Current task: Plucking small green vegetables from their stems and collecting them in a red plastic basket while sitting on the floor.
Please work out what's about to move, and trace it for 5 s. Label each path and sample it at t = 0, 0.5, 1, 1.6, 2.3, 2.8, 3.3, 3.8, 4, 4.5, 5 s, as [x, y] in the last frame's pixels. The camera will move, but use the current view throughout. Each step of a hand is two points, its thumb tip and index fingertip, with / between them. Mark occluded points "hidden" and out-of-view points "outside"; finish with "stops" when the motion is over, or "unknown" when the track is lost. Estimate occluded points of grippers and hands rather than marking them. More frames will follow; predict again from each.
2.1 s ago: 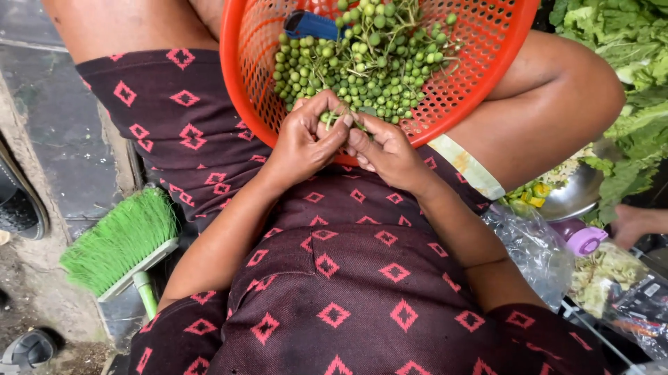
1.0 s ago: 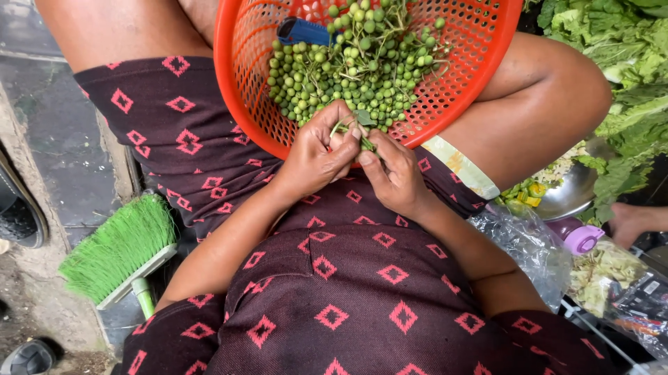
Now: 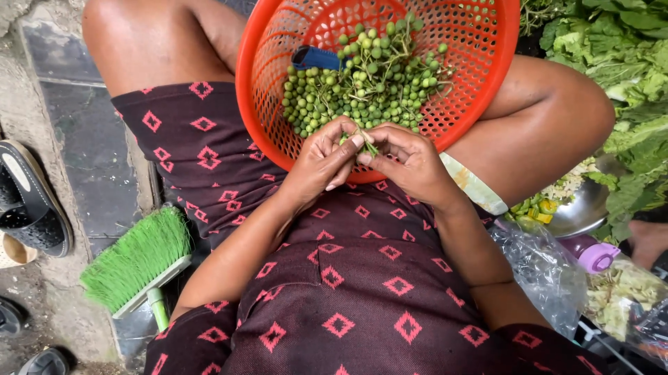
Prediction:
sprig of green pea eggplants: [361, 143] [367, 152] [366, 151] [346, 132] [368, 157] [360, 175] [369, 169] hidden hidden hidden hidden
left hand: [356, 139]/[360, 138] [370, 158]/[373, 145] [366, 155]/[360, 151] [355, 129]/[356, 132] [365, 161]/[363, 163] [358, 176]/[358, 170] [366, 176]/[368, 167] [366, 202]/[362, 200] [348, 195]/[341, 191] [337, 185]/[331, 179] [334, 186]/[330, 180]
right hand: [360, 158]/[356, 139] [381, 162]/[375, 143] [382, 149]/[376, 139] [391, 122]/[383, 106] [371, 171]/[380, 178] [391, 182]/[388, 165] [383, 173]/[380, 161] [374, 107]/[362, 87] [325, 103]/[313, 99] [324, 107]/[314, 97] [310, 92]/[306, 82]

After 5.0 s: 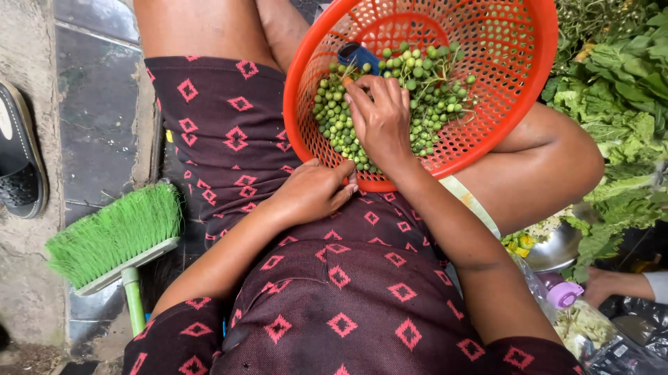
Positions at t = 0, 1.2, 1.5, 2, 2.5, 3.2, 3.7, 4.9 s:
single green pea eggplant: hidden hidden hidden hidden [381, 169] [391, 201] [389, 228] hidden
left hand: [354, 189]/[349, 183] [350, 186]/[346, 181] [353, 185]/[344, 180] [351, 188]/[346, 182] [371, 175]/[366, 175] [381, 206]/[380, 209] [365, 199]/[359, 202] [374, 215]/[369, 206]
right hand: [349, 95]/[347, 85] [386, 81]/[376, 82] [370, 93]/[348, 78] [350, 129]/[345, 116] [381, 177]/[388, 167] [390, 204]/[391, 200] [387, 232]/[383, 225] [395, 124]/[388, 113]

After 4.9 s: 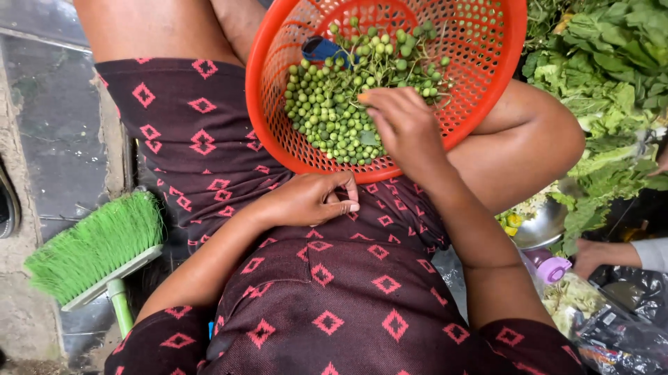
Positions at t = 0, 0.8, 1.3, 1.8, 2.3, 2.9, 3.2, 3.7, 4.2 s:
sprig of green pea eggplants: hidden [392, 148] [360, 182] [356, 173] [343, 165] [349, 166] [349, 176] [347, 170] [348, 168]
left hand: [355, 208]/[351, 199] [338, 177]/[337, 179] [351, 173]/[351, 171] [349, 164]/[349, 166] [336, 155]/[335, 157] [338, 154]/[337, 159] [344, 159]/[340, 167] [342, 157]/[339, 159] [340, 156]/[338, 160]
right hand: [370, 113]/[361, 102] [405, 140]/[398, 124] [361, 175]/[354, 163] [362, 172]/[370, 159] [392, 169]/[382, 164] [361, 167]/[352, 175] [358, 173]/[359, 189] [379, 179]/[367, 190] [355, 169]/[353, 187]

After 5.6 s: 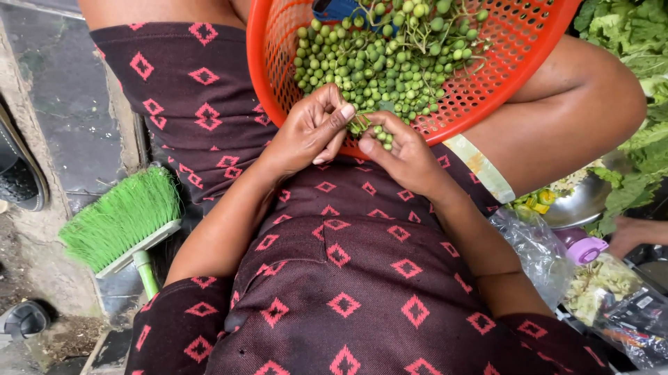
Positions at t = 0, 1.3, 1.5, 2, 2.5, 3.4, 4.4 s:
sprig of green pea eggplants: [360, 124] [377, 128] hidden hidden hidden hidden hidden
long-stemmed sprig of green pea eggplants: hidden hidden hidden hidden hidden [362, 137] [361, 159]
left hand: [349, 109]/[348, 121] [372, 128]/[357, 120] [348, 126]/[339, 104] [330, 126]/[324, 119] [321, 123]/[327, 122] [355, 132]/[347, 132] [357, 155]/[362, 153]
right hand: [364, 143]/[358, 120] [393, 131]/[392, 108] [600, 50]/[602, 49] [391, 109]/[383, 106] [491, 92]/[477, 86] [364, 125]/[360, 112] [371, 158]/[378, 160]

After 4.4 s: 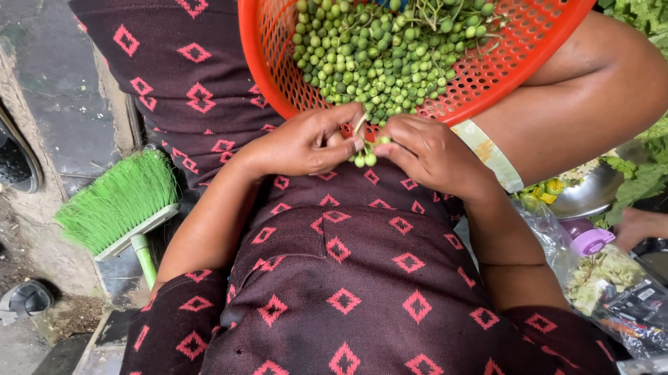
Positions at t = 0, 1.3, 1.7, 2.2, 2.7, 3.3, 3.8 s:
long-stemmed sprig of green pea eggplants: [364, 146] [360, 128] [359, 131] [356, 116] [358, 103] [342, 90] [349, 92]
left hand: [360, 142]/[365, 140] [358, 128]/[356, 125] [361, 133]/[360, 130] [356, 123]/[362, 117] [360, 119]/[363, 118] [352, 100]/[344, 107] [356, 99]/[343, 105]
right hand: [375, 145]/[383, 147] [382, 143]/[375, 161] [368, 140]/[378, 151] [385, 181]/[377, 192] [367, 126]/[374, 140] [389, 110]/[398, 71] [352, 126]/[367, 122]

